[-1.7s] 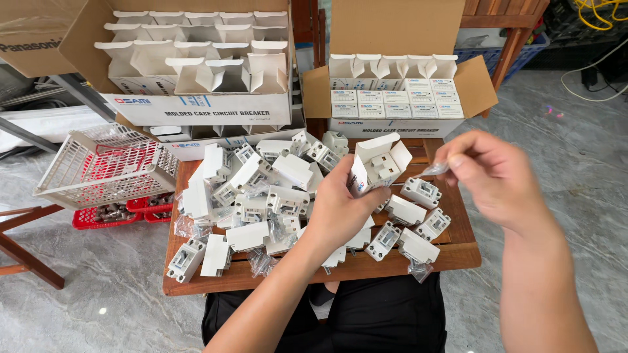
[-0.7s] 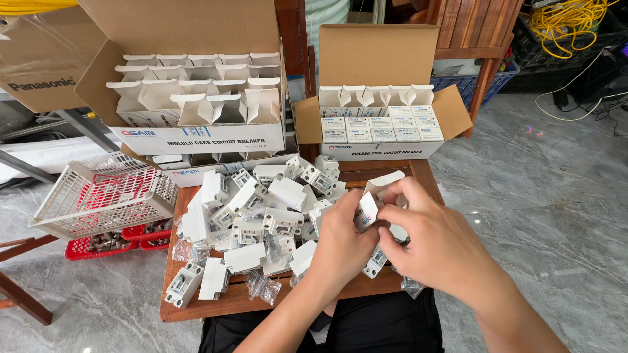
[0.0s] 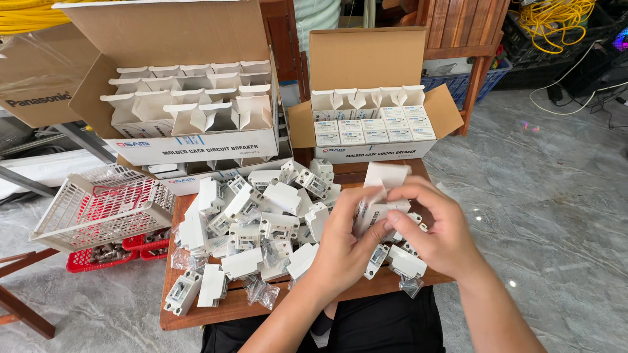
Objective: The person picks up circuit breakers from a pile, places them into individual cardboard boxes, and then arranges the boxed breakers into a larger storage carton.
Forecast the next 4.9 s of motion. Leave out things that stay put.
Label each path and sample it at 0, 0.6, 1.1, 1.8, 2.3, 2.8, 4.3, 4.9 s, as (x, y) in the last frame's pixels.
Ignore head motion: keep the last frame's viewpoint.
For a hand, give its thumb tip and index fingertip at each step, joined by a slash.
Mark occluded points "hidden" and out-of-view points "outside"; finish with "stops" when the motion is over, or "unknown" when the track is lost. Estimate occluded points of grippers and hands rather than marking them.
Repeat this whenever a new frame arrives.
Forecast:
small white breaker box: (383, 206) (377, 218) (377, 218) (379, 83) (380, 92) (382, 95) (373, 105) (369, 113)
left hand: (388, 220)/(371, 185) (384, 222)/(364, 180) (371, 203)/(378, 199) (375, 99)/(373, 75) (380, 102)/(377, 80) (376, 106)/(374, 88) (363, 104)/(366, 96) (367, 154)/(370, 140)
right hand: (393, 214)/(390, 192) (393, 206)/(393, 198) (385, 212)/(382, 201) (376, 97)/(380, 69) (380, 106)/(381, 83) (387, 105)/(385, 85) (379, 115)/(372, 99) (391, 137)/(383, 130)

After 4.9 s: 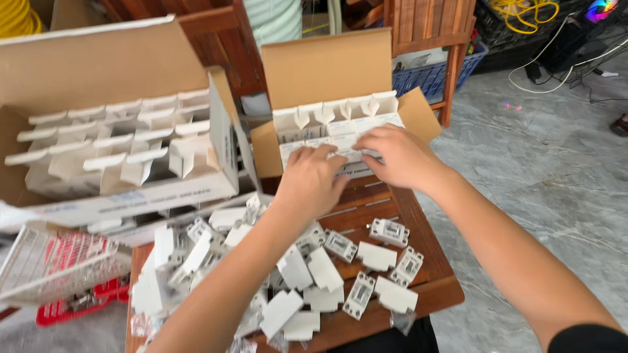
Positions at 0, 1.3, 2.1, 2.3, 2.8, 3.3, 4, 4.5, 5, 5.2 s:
white circuit breaker: (389, 232) (308, 248) (304, 258) (296, 261) (304, 239) (311, 259) (311, 244) (300, 253) (326, 247) (315, 241)
left hand: (340, 180)/(342, 163) (278, 300)/(260, 237) (266, 285)/(278, 242) (262, 297)/(256, 237) (251, 284)/(247, 224) (261, 283)/(257, 243) (271, 288)/(255, 219) (273, 285)/(261, 229) (264, 273)/(263, 225) (271, 270)/(269, 230)
right hand: (365, 158)/(355, 150) (296, 278)/(295, 242) (282, 291)/(273, 251) (308, 270)/(285, 231) (280, 277)/(285, 225) (290, 278)/(282, 231) (293, 276)/(291, 228) (299, 265)/(284, 222) (310, 255)/(291, 231) (295, 259)/(283, 226)

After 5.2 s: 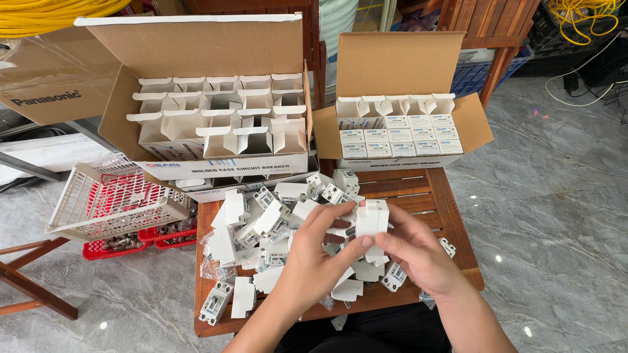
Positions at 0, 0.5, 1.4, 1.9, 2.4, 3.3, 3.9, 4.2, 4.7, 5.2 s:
white circuit breaker: (372, 220) (375, 232) (375, 238) (379, 216) (378, 214) (365, 218) (357, 221) (352, 220) (377, 245) (370, 208)
left hand: (368, 240)/(360, 207) (356, 243)/(368, 223) (368, 255)/(357, 202) (369, 237)/(367, 195) (365, 225)/(367, 197) (350, 195)/(374, 181) (350, 185)/(368, 196) (341, 176)/(357, 192) (376, 206)/(393, 209) (363, 197)/(375, 209)
right hand: (378, 234)/(362, 205) (387, 244)/(365, 203) (376, 256)/(372, 224) (385, 226)/(381, 188) (389, 229)/(380, 189) (387, 211)/(364, 202) (363, 238)/(359, 209) (352, 239)/(357, 208) (393, 213)/(378, 227) (392, 202)/(380, 188)

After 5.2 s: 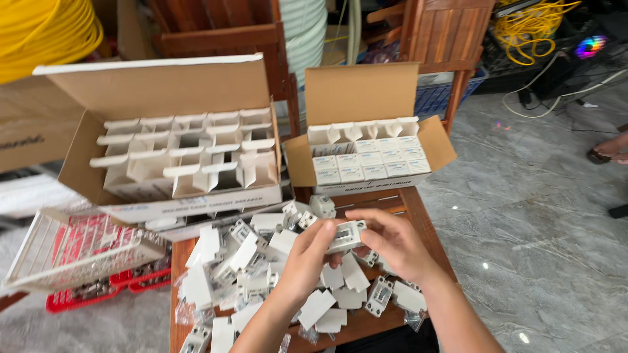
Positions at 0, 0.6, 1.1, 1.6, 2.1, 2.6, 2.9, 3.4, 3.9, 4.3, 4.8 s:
white circuit breaker: (344, 235) (346, 240) (348, 240) (385, 224) (363, 220) (370, 232) (372, 241) (364, 238) (373, 245) (388, 248) (370, 236)
small white breaker box: (408, 127) (407, 127) (426, 113) (397, 231) (376, 246) (377, 254) (377, 269) (383, 276) (374, 269) (380, 255) (370, 238)
left hand: (335, 226)/(349, 236) (349, 255)/(362, 230) (355, 244)/(345, 234) (385, 234)/(379, 213) (369, 231)/(355, 212) (377, 246)/(365, 223) (381, 255)/(363, 234) (375, 249)/(359, 235) (388, 258)/(363, 246) (401, 282)/(367, 223) (373, 254)/(374, 232)
right hand: (365, 228)/(352, 215) (409, 129)/(409, 134) (449, 105)/(446, 109) (387, 214)/(392, 226) (388, 230)/(389, 236) (391, 232)/(390, 237) (391, 237)/(391, 243) (384, 234)/(380, 241) (395, 239)/(383, 231) (416, 248)/(406, 224) (375, 234)/(380, 197)

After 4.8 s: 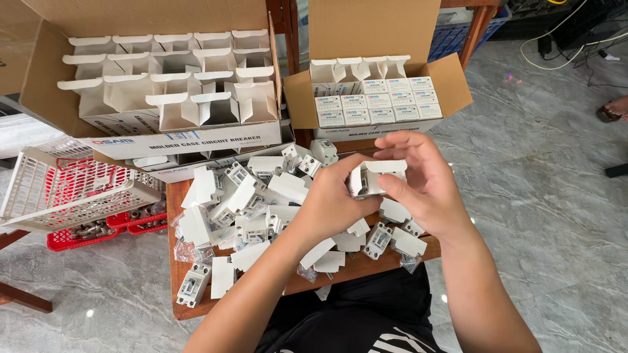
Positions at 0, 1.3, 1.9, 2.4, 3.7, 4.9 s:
white circuit breaker: (376, 180) (371, 198) (352, 189) (361, 184) hidden hidden
small white breaker box: (377, 181) (361, 194) (349, 184) (359, 179) (370, 194) (370, 201)
small clear bag of screws: (410, 262) (410, 262) (410, 262) (409, 263) (360, 193) hidden
left hand: (377, 199)/(379, 177) (370, 217)/(359, 187) (362, 207)/(354, 185) (373, 200)/(360, 181) (367, 212)/(366, 197) (392, 213)/(366, 164)
right hand: (382, 178)/(390, 138) (376, 213)/(380, 187) (402, 245)/(398, 245) (408, 269)/(409, 268) (364, 202)/(371, 190) (386, 195)/(381, 186)

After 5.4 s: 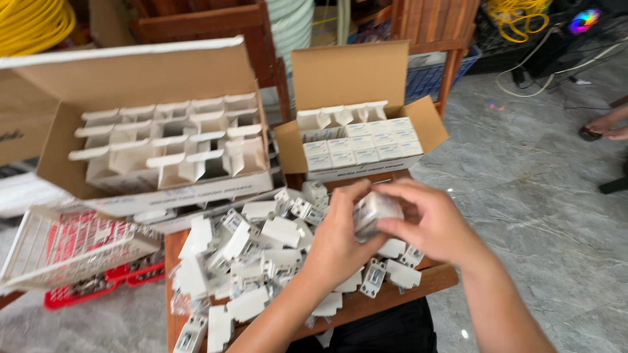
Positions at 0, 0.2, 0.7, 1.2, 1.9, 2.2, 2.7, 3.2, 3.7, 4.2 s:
small white breaker box: (376, 214) (414, 121) (409, 95) (399, 101) (396, 112) (392, 118) stops
white circuit breaker: hidden (355, 229) (355, 229) (355, 229) (355, 229) (355, 229) (355, 229) (366, 221) (331, 249) (338, 248)
left hand: (385, 234)/(370, 185) (387, 217)/(373, 177) (389, 262)/(387, 240) (391, 264)/(391, 244) (384, 248)/(383, 231) (380, 246)/(380, 231) (325, 252)/(323, 238) (332, 279)/(331, 267) (331, 252)/(344, 242) (327, 262)/(331, 239)
right hand: (380, 214)/(378, 184) (419, 139)/(418, 110) (414, 103)/(406, 83) (402, 105)/(387, 92) (392, 118)/(388, 112) (383, 110)/(379, 93) (366, 247)/(361, 225) (360, 234)/(368, 224) (340, 278)/(351, 243) (346, 268)/(342, 233)

